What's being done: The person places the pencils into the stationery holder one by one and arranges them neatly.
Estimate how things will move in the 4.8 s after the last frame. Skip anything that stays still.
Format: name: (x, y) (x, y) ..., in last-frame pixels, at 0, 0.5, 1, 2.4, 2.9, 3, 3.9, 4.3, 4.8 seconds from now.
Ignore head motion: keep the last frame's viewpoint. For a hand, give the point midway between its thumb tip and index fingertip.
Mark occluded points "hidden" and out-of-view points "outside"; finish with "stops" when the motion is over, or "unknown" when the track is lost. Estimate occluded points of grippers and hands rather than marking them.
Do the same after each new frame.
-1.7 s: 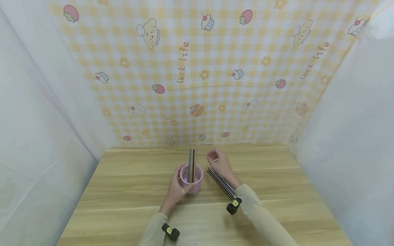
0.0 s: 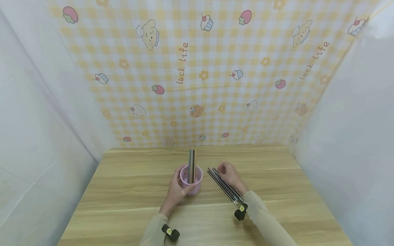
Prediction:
red striped pencil: (228, 184) (229, 184) (230, 184) (215, 167) (206, 159) (205, 157) (199, 163) (197, 167) (197, 168)
right hand: (217, 173) (218, 173) (220, 174) (210, 153) (205, 146) (205, 145) (199, 151) (197, 155) (196, 159)

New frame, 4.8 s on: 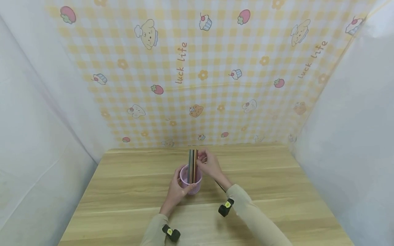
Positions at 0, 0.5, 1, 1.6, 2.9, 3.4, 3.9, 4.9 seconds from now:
teal pencil: hidden hidden hidden (226, 185) (229, 184) (229, 181) (228, 177) (221, 171)
right hand: (196, 159) (203, 157) (209, 161) (214, 167) (216, 173) (217, 169) (219, 161) (220, 153)

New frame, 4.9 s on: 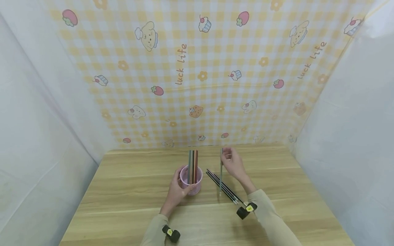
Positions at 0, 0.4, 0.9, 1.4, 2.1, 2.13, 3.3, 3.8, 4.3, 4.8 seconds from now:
teal pencil: (221, 172) (218, 161) (208, 150) (196, 160) (190, 168) (189, 168) (186, 167) stops
right hand: (219, 153) (220, 145) (211, 134) (195, 142) (188, 155) (188, 156) (206, 155) (210, 163) (214, 170) (216, 175)

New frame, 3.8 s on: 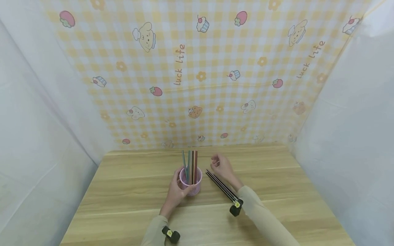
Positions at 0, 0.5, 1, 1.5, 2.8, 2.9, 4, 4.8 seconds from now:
dark blue-black pencil: (223, 187) (223, 187) (223, 187) (227, 187) (222, 174) (222, 174) (206, 160) (197, 157)
right hand: (210, 163) (213, 170) (216, 175) (216, 177) (209, 160) (209, 159) (204, 142) (197, 139)

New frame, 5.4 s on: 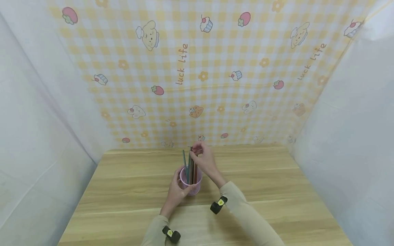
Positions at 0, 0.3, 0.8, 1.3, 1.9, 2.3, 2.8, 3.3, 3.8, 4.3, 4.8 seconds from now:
red and black striped pencil: (222, 186) (222, 186) (222, 186) (222, 186) (222, 186) (222, 186) (222, 186) (225, 185) (226, 183) (225, 180) (223, 175)
right hand: (189, 151) (188, 155) (194, 154) (204, 153) (208, 161) (209, 168) (209, 172) (211, 173) (210, 170) (210, 166) (208, 161)

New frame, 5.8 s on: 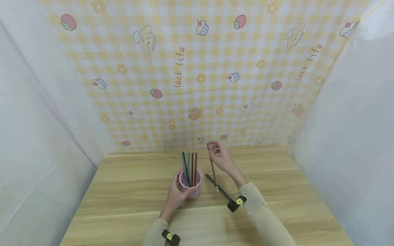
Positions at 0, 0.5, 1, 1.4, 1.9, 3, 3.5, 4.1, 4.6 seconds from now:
red and black striped pencil: (213, 167) (207, 158) (199, 157) (196, 164) (190, 169) stops
right hand: (207, 148) (204, 139) (200, 139) (194, 146) (187, 155) (204, 158) (208, 167) (209, 175) (210, 179)

